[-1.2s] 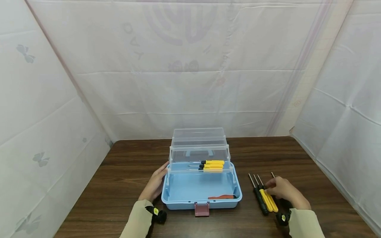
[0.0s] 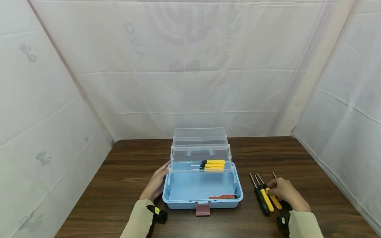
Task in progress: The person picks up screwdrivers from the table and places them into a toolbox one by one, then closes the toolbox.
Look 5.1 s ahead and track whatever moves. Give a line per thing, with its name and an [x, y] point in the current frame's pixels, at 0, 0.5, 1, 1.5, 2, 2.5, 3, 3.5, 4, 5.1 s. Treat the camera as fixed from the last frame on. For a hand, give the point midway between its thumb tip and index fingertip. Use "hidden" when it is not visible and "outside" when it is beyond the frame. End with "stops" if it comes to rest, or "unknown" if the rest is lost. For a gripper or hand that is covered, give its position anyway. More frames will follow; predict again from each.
yellow-handled screwdriver: [269, 192] [269, 192] [270, 192] [268, 188] [267, 184] [264, 178] [259, 173] [255, 167] [250, 163] hidden
right hand: [264, 191] [264, 192] [264, 191] [263, 188] [262, 184] [259, 179] [253, 174] [249, 168] [244, 163] unknown

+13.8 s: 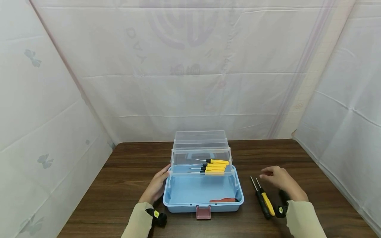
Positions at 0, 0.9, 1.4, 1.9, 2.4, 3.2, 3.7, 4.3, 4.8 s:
yellow-handled screwdriver: [265, 196] [265, 196] [265, 196] [265, 196] [266, 196] [267, 195] [266, 193] [265, 188] [265, 183]
right hand: [258, 176] [259, 190] [260, 194] [261, 195] [261, 196] [261, 196] [261, 193] [261, 188] [259, 184]

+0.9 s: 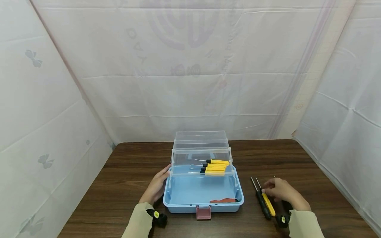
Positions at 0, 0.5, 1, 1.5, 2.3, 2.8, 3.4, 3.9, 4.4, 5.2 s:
yellow-handled screwdriver: [265, 196] [266, 197] [265, 196] [266, 196] [267, 196] [267, 194] [266, 188] [265, 183] [263, 177] [257, 168]
right hand: [259, 190] [260, 194] [261, 196] [261, 196] [261, 196] [261, 193] [261, 188] [260, 184] [257, 178] [251, 169]

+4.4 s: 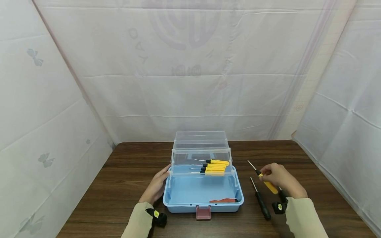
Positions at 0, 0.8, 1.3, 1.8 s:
yellow-handled screwdriver: [263, 177] [256, 168] [250, 164] hidden
right hand: [257, 178] [250, 169] [244, 165] unknown

